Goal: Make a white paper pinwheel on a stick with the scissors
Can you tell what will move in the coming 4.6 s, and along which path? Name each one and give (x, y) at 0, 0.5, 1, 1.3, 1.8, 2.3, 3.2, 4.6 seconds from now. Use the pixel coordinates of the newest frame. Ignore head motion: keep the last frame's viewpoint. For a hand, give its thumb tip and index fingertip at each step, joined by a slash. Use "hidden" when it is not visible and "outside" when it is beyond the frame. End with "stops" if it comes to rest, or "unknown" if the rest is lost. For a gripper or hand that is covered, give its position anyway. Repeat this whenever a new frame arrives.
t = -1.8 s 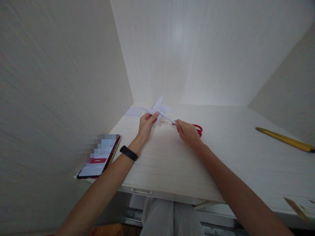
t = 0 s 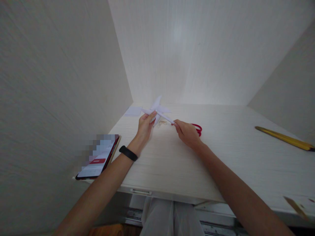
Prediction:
white paper pinwheel on a stick: (157, 111) (158, 111) (158, 111) (159, 111) (157, 111) (154, 110) (147, 109) (154, 97)
left hand: (157, 112)/(156, 113) (157, 112)/(156, 113) (157, 111)/(157, 112) (157, 111)/(156, 111) (168, 121)/(167, 119) (166, 120)/(165, 119) (167, 121)/(168, 117) (165, 119)/(165, 118)
right hand: (174, 124)/(173, 126) (175, 123)/(173, 125) (174, 124)/(173, 125) (175, 122)/(174, 123) (174, 123)/(174, 123) (169, 125)/(168, 126) (170, 124)/(169, 125) (166, 132)/(164, 133)

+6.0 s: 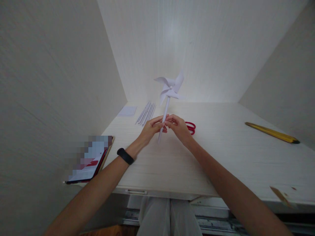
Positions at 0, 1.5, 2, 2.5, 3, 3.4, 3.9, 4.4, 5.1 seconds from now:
white paper pinwheel on a stick: (169, 97) (188, 101) (187, 101) (189, 98) (188, 97) (177, 100) (169, 103) (164, 103) (161, 98)
red-handled scissors: (190, 127) (190, 127) (190, 127) (190, 127) (190, 127) (190, 127) (190, 127) (190, 127) (181, 126)
left hand: (166, 124)/(169, 116) (167, 124)/(167, 130) (167, 124)/(167, 131) (170, 124)/(167, 132) (169, 128)/(168, 133) (170, 133)/(170, 136) (166, 134)/(170, 136) (166, 137)/(171, 138) (167, 131)/(166, 136)
right hand: (163, 121)/(166, 122) (167, 118)/(167, 120) (167, 120)/(168, 121) (169, 118)/(170, 120) (170, 117)/(170, 119) (166, 122)/(167, 124) (164, 124)/(164, 126) (162, 125)/(163, 128) (191, 132)/(190, 127)

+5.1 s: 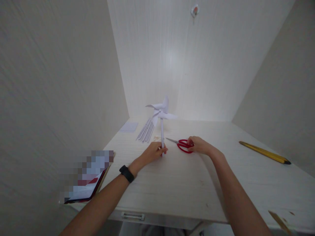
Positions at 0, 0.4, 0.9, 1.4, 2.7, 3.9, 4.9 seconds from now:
white paper pinwheel on a stick: (161, 117) (161, 117) (160, 116) (164, 115) (168, 113) stops
red-handled scissors: (180, 144) (182, 140) (202, 119) (190, 123) (193, 125) (189, 123) (190, 123)
left hand: (167, 148)/(165, 153) (165, 146)/(164, 152) (165, 145)/(163, 151) (165, 146)/(163, 153) (156, 134)/(157, 140) (154, 133)/(155, 138) (154, 134)/(155, 138)
right hand: (189, 149)/(188, 145) (188, 143)/(188, 142) (199, 122)/(202, 121) (188, 126)/(190, 124) (189, 124)/(195, 128) (189, 127)/(191, 120) (190, 127)/(192, 120)

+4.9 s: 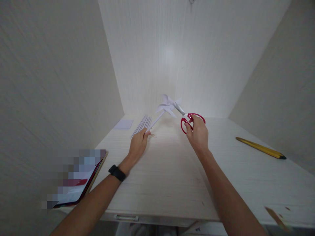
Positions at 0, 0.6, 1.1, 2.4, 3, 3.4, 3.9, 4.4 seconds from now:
white paper pinwheel on a stick: (166, 110) (166, 110) (166, 111) (164, 110) (158, 106) (159, 106) (155, 108) (151, 109)
red-handled scissors: (187, 119) (187, 119) (187, 118) (189, 117) (176, 134) (174, 137) (173, 139) (172, 139)
left hand: (149, 131)/(150, 136) (149, 131)/(150, 136) (149, 131)/(150, 136) (149, 131)/(150, 136) (150, 129)/(153, 134) (154, 132)/(157, 134) (158, 137)/(160, 138) (160, 139)/(160, 138)
right hand: (187, 123)/(189, 116) (187, 123)/(189, 116) (188, 123)/(189, 116) (189, 122)/(191, 115) (178, 136)/(178, 134) (178, 139)/(176, 137) stops

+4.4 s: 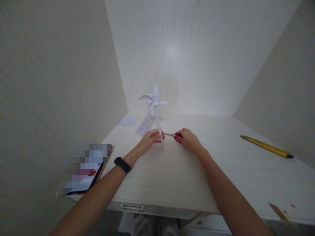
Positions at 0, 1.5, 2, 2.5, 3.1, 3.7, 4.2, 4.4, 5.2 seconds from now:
white paper pinwheel on a stick: (155, 106) (169, 111) (169, 110) (169, 111) (170, 111) (168, 111) (166, 111) (164, 110) (161, 110)
red-handled scissors: (176, 136) (181, 133) stops
left hand: (163, 135)/(164, 135) (166, 139)/(168, 141) (166, 139)/(167, 139) (166, 140)/(168, 139) (166, 140)/(168, 139) (166, 145)/(167, 144) (165, 147)/(167, 144) (165, 146)/(167, 144) (166, 144)/(168, 144)
right hand: (179, 137)/(177, 136) (166, 133)/(166, 135) (167, 133)/(168, 136) (168, 132)/(168, 137) (168, 133)/(167, 136) (166, 135)/(169, 137) (165, 136)/(168, 137) (163, 136)/(167, 138) (162, 137)/(165, 138)

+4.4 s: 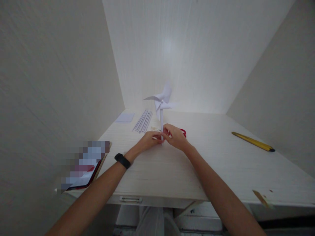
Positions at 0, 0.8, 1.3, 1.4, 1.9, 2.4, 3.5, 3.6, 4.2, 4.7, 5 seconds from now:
left hand: (162, 143)/(164, 141) (163, 141)/(165, 141) (158, 128)/(158, 126) (156, 123)/(155, 123) (161, 114)/(158, 114) (162, 111)/(159, 109) (165, 113)/(165, 114) (165, 114)/(165, 115) (169, 118)/(168, 119) stops
right hand: (161, 133)/(164, 134) (159, 134)/(162, 135) (162, 134)/(164, 135) (161, 134)/(164, 135) (160, 134)/(165, 136) (158, 137)/(163, 138) (165, 114)/(166, 110) (165, 113)/(166, 111) (166, 112)/(166, 114) stops

